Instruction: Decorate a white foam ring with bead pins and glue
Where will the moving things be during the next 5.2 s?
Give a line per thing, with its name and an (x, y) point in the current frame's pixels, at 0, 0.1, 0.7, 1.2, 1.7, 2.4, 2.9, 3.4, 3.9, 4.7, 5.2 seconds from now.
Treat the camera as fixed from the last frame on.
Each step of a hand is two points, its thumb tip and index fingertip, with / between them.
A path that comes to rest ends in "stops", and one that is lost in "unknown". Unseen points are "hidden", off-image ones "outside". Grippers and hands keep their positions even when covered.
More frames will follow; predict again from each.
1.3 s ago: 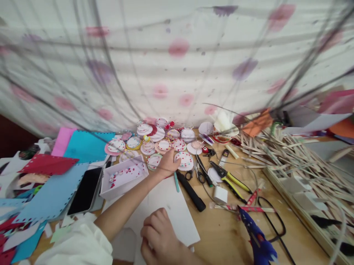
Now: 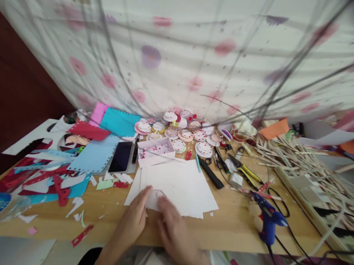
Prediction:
white foam board with cut-out: (171, 190) (171, 190) (168, 190) (169, 193) (169, 193) (174, 197) (175, 194) stops
black marker pen with red end: (135, 153) (135, 153) (135, 153) (135, 153) (135, 153) (135, 153) (134, 152) (125, 150) (182, 185) (218, 221) (228, 234)
black marker cap: hidden hidden hidden hidden hidden hidden hidden (120, 168) (171, 203) (191, 227) (160, 222)
left hand: (145, 205)/(153, 188) (142, 201)/(152, 187) (154, 196)/(158, 196) (95, 205)/(98, 196) (143, 195)/(141, 181) (139, 198)/(138, 186) (135, 159)/(132, 160) (123, 160)/(124, 165) (173, 191)/(179, 207) (194, 232)/(184, 246) (182, 257)/(166, 249)
right hand: (165, 222)/(158, 203) (152, 244)/(141, 224) (181, 205)/(172, 196) (181, 206)/(173, 198) (199, 186)/(196, 177) (201, 176)/(201, 169) (195, 188)/(191, 179) (191, 190)/(186, 179) (187, 186)/(178, 182) (195, 220)/(201, 224) unknown

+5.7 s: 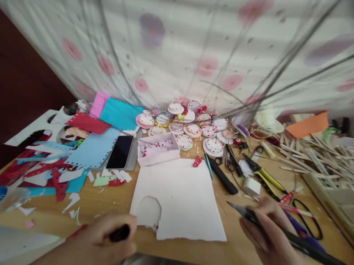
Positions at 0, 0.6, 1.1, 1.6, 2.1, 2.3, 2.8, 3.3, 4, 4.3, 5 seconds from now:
white foam board with cut-out: (177, 200) (177, 200) (180, 208) (191, 209) (187, 213) (185, 212) (186, 204) (189, 206) (186, 202) stops
black marker pen with red end: (285, 235) (204, 215) (231, 222) (251, 236) (220, 196) (201, 174) (206, 191) (202, 191) (214, 176) (183, 174) (180, 178)
black marker cap: (119, 233) (161, 228) (142, 207) (153, 198) (150, 202) (145, 205) (155, 197) (150, 213) hidden hidden hidden
left hand: (136, 235)/(123, 247) (168, 243)/(175, 221) (149, 211)/(159, 197) (159, 204)/(168, 190) (156, 208)/(166, 195) (151, 211)/(162, 196) (161, 203)/(170, 186) (156, 219)/(165, 203) (210, 241)/(213, 223) (209, 237)/(212, 225) (209, 236)/(211, 225)
right hand: (255, 229)/(254, 231) (197, 207)/(189, 197) (220, 212)/(221, 201) (232, 221)/(238, 211) (212, 188)/(211, 181) (204, 170)/(196, 167) (196, 183)/(194, 181) (196, 184)/(192, 181) (205, 166)/(198, 161) (168, 170)/(172, 173) (168, 175)/(168, 172)

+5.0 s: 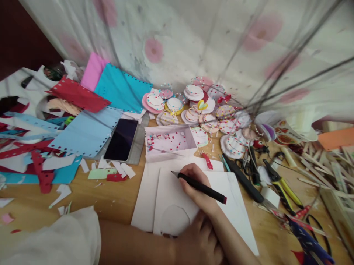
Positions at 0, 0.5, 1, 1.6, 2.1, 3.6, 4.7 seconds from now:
black marker pen with red end: (200, 187) (200, 190) (199, 190) (198, 191) (195, 190) (191, 195) (198, 197)
right hand: (181, 179)/(183, 175) (182, 181)/(185, 181) (180, 180)/(183, 180) (180, 180)/(183, 181) (178, 179)/(181, 181) (173, 192)/(175, 193) (181, 201)/(183, 203)

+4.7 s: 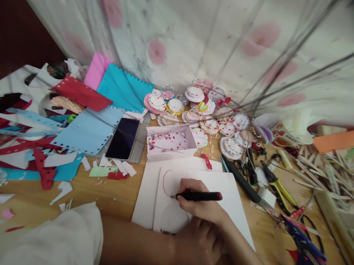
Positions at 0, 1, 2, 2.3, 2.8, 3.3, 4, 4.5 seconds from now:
black marker pen with red end: (197, 196) (211, 184) (208, 172) (205, 170) (201, 171) (201, 188) (194, 189) (199, 190)
right hand: (181, 199)/(183, 201) (194, 187)/(196, 189) (191, 172)/(192, 173) (188, 170)/(190, 172) (184, 170)/(188, 172) (182, 178)/(184, 178) (180, 177)/(180, 178) (184, 176)/(184, 179)

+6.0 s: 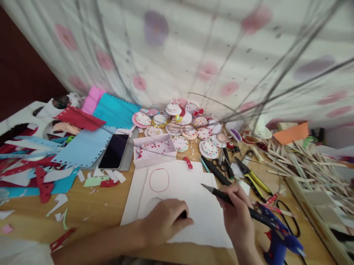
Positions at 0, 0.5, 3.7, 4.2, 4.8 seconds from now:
black marker pen with red end: (241, 208) (236, 259) (198, 233) (200, 160) (200, 160)
black marker cap: (183, 215) (188, 231) (177, 230) (184, 155) (184, 155)
pale pink box of bead pins: (155, 150) (155, 150) (155, 150) (154, 147) (103, 120)
black utility knife: (218, 173) (218, 173) (218, 173) (215, 170) (212, 167)
left hand: (192, 222)/(187, 220) (184, 236)/(182, 239) (174, 215)/(182, 216) (144, 162)/(148, 154) (95, 130)/(96, 124)
right hand: (228, 190)/(226, 196) (206, 224)/(207, 235) (192, 246)/(176, 228) (209, 168)/(204, 161) (223, 177)/(223, 177)

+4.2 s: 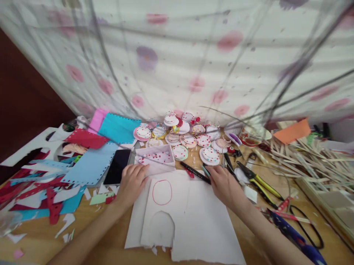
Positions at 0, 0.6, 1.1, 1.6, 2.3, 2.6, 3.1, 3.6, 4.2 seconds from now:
white foam board with cut-out: (187, 217) (187, 217) (187, 217) (188, 216) (188, 226) (196, 224) (194, 224) (186, 221) (187, 223)
pale pink box of bead pins: (155, 160) (108, 139) (111, 135) stops
black utility knife: (220, 179) (215, 174) (232, 186) (202, 179) (205, 174) (213, 189) (225, 188) (231, 185) (208, 181)
left hand: (147, 175)/(149, 166) (100, 148)/(101, 143) (119, 148)/(118, 143) (157, 210)/(159, 181) (152, 213)/(158, 183) (163, 210)/(170, 183) (163, 207)/(177, 192) (178, 227)/(183, 207) (182, 241)/(190, 210)
right hand: (212, 176)/(206, 169) (228, 184)/(228, 184) (241, 197)/(236, 193) (205, 188)/(203, 187) (208, 184)/(204, 179) (217, 199)/(215, 194) (247, 196)/(221, 180) (247, 189)/(231, 180) (216, 176)/(204, 177)

